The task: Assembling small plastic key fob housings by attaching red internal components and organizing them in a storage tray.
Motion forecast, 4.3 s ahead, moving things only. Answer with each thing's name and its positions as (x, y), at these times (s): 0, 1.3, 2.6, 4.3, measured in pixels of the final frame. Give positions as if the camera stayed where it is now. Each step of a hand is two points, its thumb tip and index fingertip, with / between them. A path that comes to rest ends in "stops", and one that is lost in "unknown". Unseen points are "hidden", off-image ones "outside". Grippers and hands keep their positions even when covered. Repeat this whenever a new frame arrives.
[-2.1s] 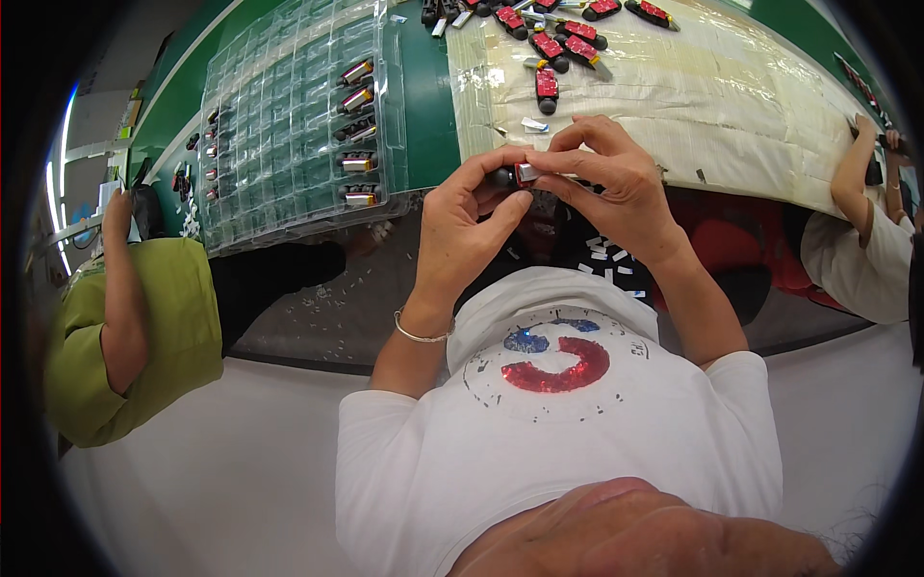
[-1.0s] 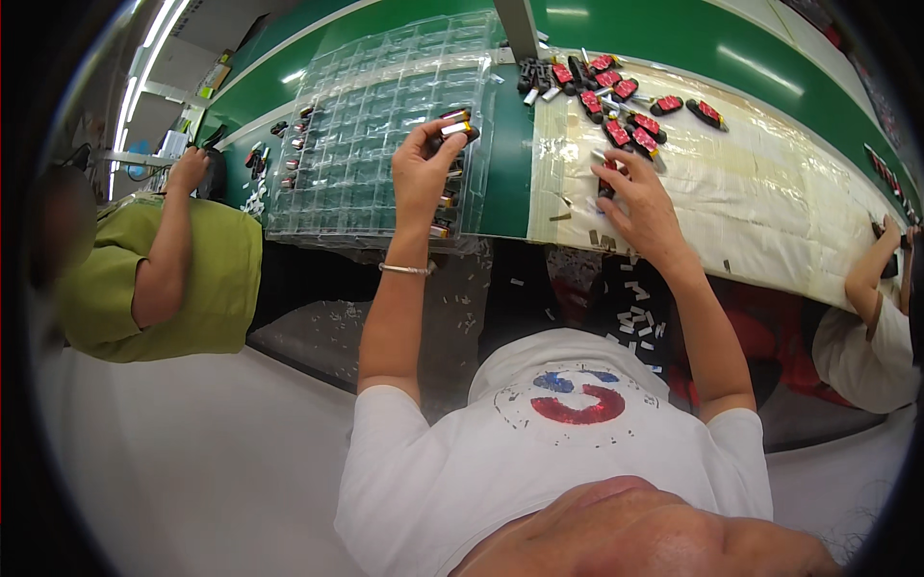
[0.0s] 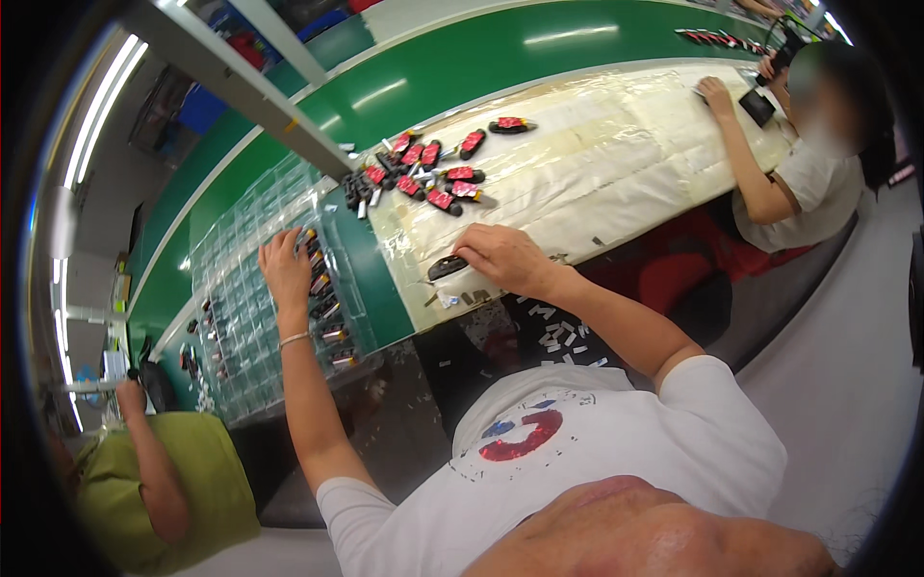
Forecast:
black key fob housing with red board and silver battery: (448, 267) (450, 325) (445, 311) (455, 313)
left hand: (304, 242)/(298, 228) (446, 293)/(453, 290) (442, 278)/(450, 277) (447, 279)/(461, 279)
right hand: (463, 255)/(466, 252) (476, 288)/(449, 282) (475, 273)/(448, 267) (472, 291)/(460, 272)

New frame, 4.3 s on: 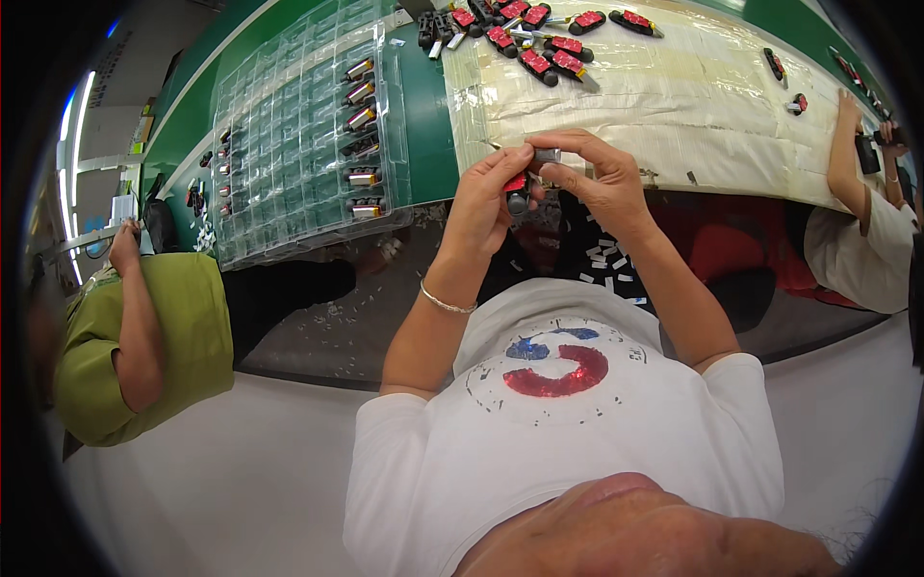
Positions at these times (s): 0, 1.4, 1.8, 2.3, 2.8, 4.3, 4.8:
black key fob housing with red board and silver battery: (517, 189) (511, 164) (518, 163) (486, 153) (323, 74) (359, 46) (359, 46)
black key fob housing with red board and silver battery: (567, 65) (567, 65) (567, 65) (567, 65) (544, 102) (552, 175) (543, 180)
left hand: (519, 148)/(534, 155) (524, 168)/(524, 139) (525, 172)/(519, 141) (498, 163)/(492, 134) (336, 76)/(327, 66) (525, 162)/(533, 148) (520, 166)/(527, 164)
right hand: (546, 171)/(537, 145) (539, 177)/(538, 160) (544, 178)/(538, 152) (548, 139)/(540, 110) (568, 119)/(558, 96) (546, 162)/(529, 146) (557, 172)/(529, 154)

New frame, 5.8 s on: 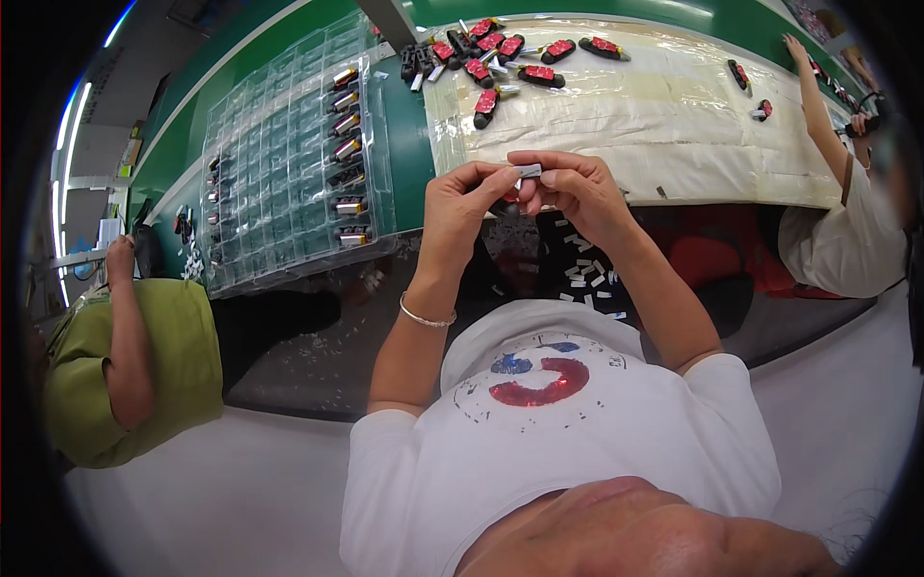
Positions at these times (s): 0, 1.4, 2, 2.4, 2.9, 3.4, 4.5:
black key fob housing with red board and silver battery: (511, 192) (504, 205) (507, 177) (498, 180) (494, 171) (490, 182) (444, 177)
left hand: (510, 172)/(514, 176) (499, 182)/(512, 180) (501, 189)/(501, 163) (477, 171)/(495, 157) (498, 181)/(497, 158) (504, 193)/(496, 165) (457, 189)/(449, 164)
right hand: (548, 176)/(515, 160) (526, 186)/(516, 170) (537, 171)/(523, 139) (529, 175)/(520, 136) (530, 177)/(510, 142) (525, 192)/(506, 165) (491, 147)/(481, 122)

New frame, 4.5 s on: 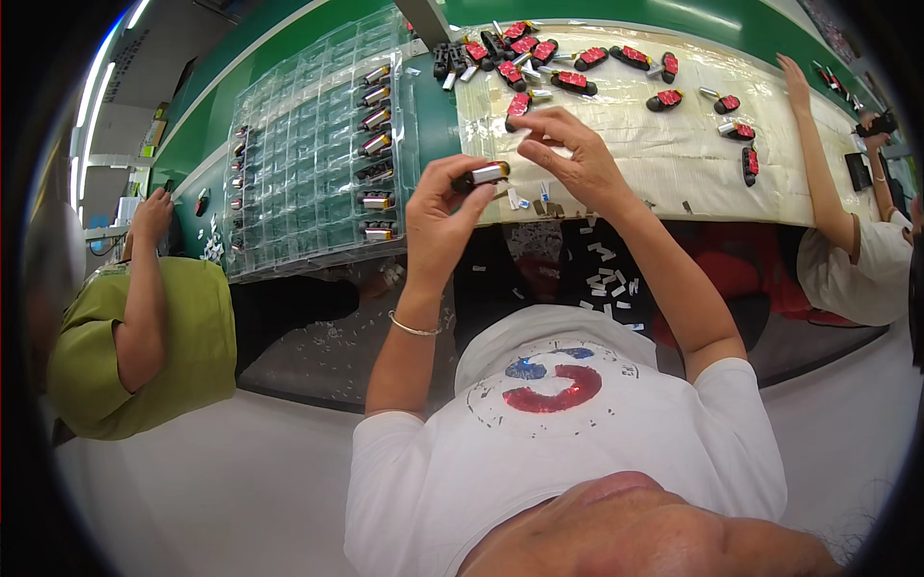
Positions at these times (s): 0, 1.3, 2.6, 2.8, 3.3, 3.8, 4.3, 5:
black key fob housing with red board and silver battery: (481, 176) (381, 55) (377, 61) stops
black key fob housing with red board and silver battery: (517, 110) (533, 128) (510, 208) (499, 215) (501, 218) (517, 223) (510, 196) (500, 205)
left hand: (490, 189)/(484, 163) (395, 54)/(383, 38) (516, 190)/(520, 184) (510, 185)/(515, 183) (513, 194)/(524, 194) (524, 194)/(541, 195) (518, 206)/(508, 174) (518, 214)/(512, 180)
right hand: (526, 149)/(517, 124) (560, 131)/(549, 114) (552, 189)/(521, 172) (533, 191)/(515, 171) (555, 169)/(557, 190) (542, 185)/(528, 168) (548, 185)/(539, 166) (540, 202)/(523, 185)

